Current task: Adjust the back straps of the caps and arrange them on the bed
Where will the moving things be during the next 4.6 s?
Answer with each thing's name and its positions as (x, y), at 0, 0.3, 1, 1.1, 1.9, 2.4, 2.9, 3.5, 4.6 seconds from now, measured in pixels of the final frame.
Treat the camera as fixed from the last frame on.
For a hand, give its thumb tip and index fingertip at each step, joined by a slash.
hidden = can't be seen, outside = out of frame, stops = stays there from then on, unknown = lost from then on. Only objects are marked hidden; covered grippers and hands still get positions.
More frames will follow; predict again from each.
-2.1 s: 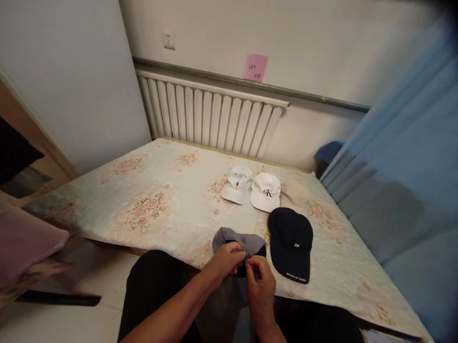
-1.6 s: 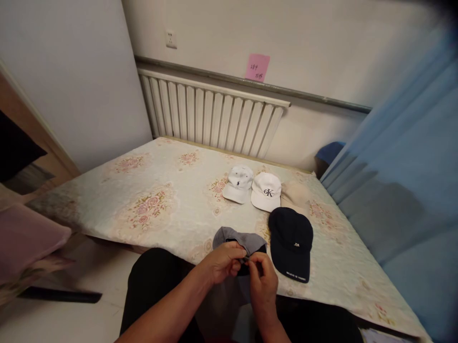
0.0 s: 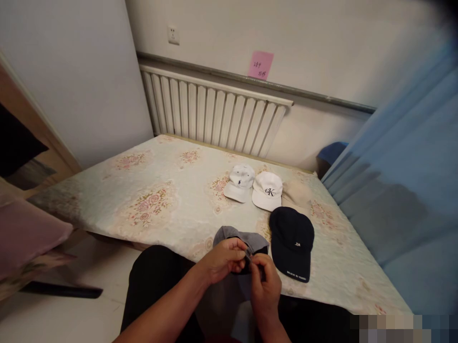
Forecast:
left hand: (247, 255)/(245, 249) (248, 252)/(246, 248) (248, 257)/(251, 252) (248, 257)/(250, 252) (252, 257)/(248, 255) (251, 257)/(247, 259) (248, 259)/(244, 260) (251, 255)/(246, 255) (242, 253)/(240, 252)
right hand: (255, 264)/(252, 265) (256, 258)/(256, 259) (261, 253)/(263, 255) (262, 252)/(264, 255) (258, 252)/(260, 253) (254, 255)/(251, 251) (254, 256)/(253, 258) (253, 253)/(254, 257) (250, 253)/(249, 254)

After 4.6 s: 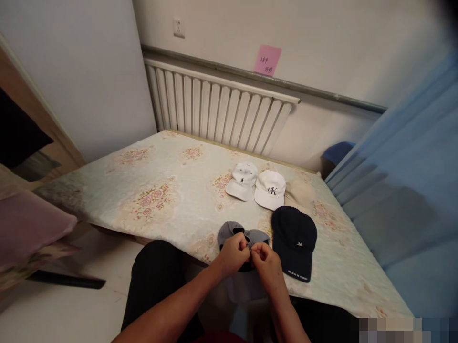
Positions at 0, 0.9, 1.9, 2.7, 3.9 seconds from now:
left hand: (244, 250)/(242, 250) (248, 252)/(245, 250) (251, 250)/(246, 249) (251, 252)/(246, 250) (256, 258)/(251, 252)

